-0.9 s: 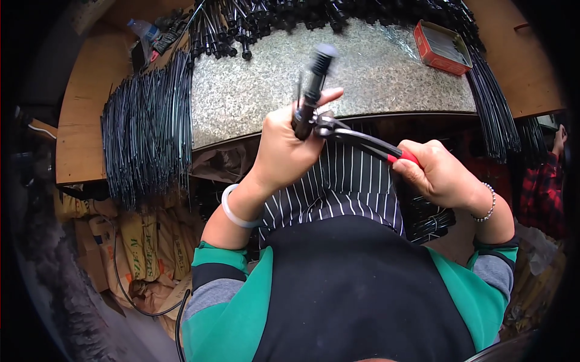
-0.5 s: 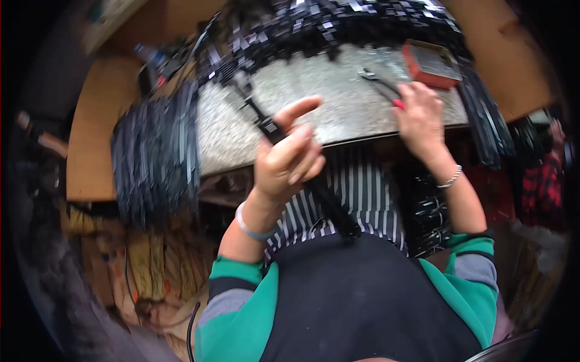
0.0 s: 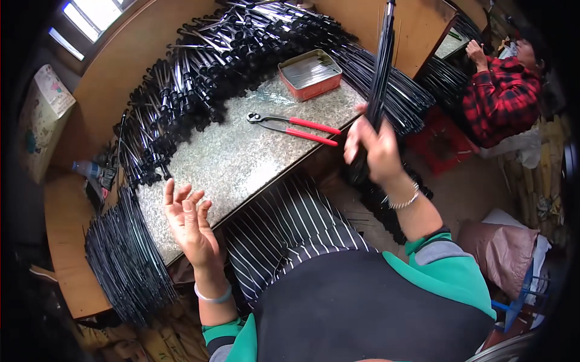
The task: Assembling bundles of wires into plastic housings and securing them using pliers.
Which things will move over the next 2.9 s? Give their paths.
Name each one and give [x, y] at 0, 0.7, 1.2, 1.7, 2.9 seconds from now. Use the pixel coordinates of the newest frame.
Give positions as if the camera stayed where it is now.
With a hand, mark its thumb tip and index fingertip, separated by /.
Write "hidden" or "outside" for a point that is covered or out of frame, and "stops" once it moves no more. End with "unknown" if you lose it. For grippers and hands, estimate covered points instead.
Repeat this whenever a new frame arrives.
left hand: [188, 202]/[172, 181] [259, 201]/[254, 181] [260, 204]/[256, 184] [258, 208]/[256, 191] [270, 209]/[268, 191]
right hand: [358, 126]/[353, 114] [384, 118]/[383, 93] [368, 99]/[362, 82] [431, 102]/[423, 101] [424, 95]/[419, 93]

